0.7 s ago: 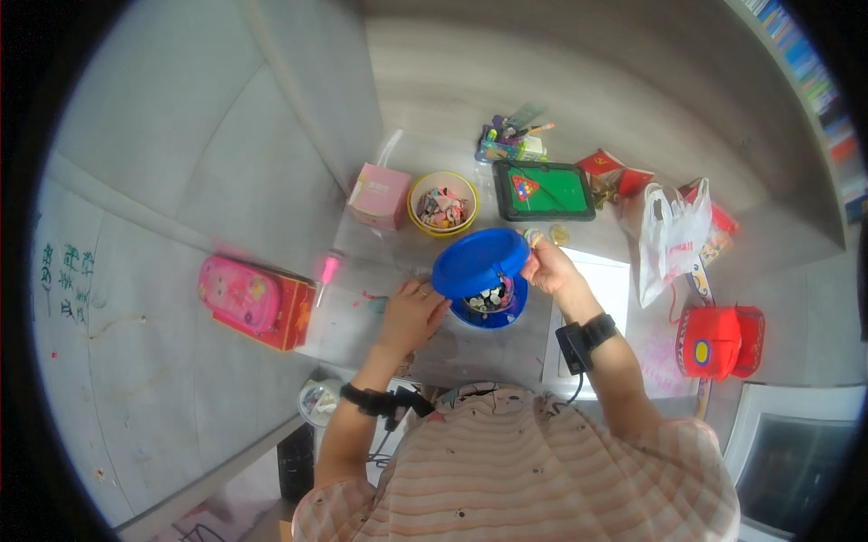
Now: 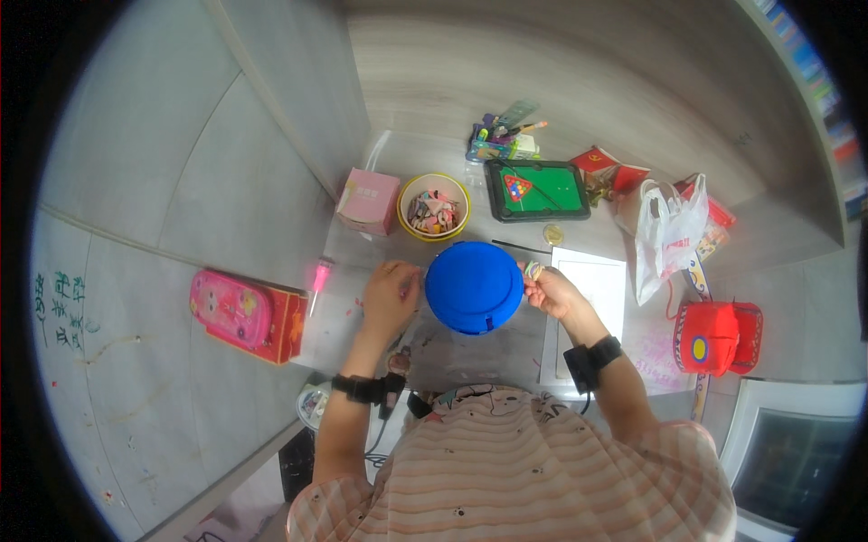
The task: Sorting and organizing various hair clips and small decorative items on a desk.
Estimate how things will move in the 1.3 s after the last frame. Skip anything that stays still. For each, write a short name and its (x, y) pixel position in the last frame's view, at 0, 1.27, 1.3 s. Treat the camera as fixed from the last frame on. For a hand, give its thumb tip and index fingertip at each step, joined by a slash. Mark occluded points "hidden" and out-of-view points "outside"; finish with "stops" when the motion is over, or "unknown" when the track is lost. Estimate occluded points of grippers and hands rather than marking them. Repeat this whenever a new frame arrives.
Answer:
round blue lidded container: (475, 287) (502, 212) (497, 199)
small beige hair accessory: (533, 271) (558, 229) (552, 217)
left hand: (416, 280)/(417, 273) (419, 263)/(417, 253) (420, 263)/(417, 254)
right hand: (522, 263)/(515, 271) (538, 226)/(537, 230) (537, 211)/(536, 216)

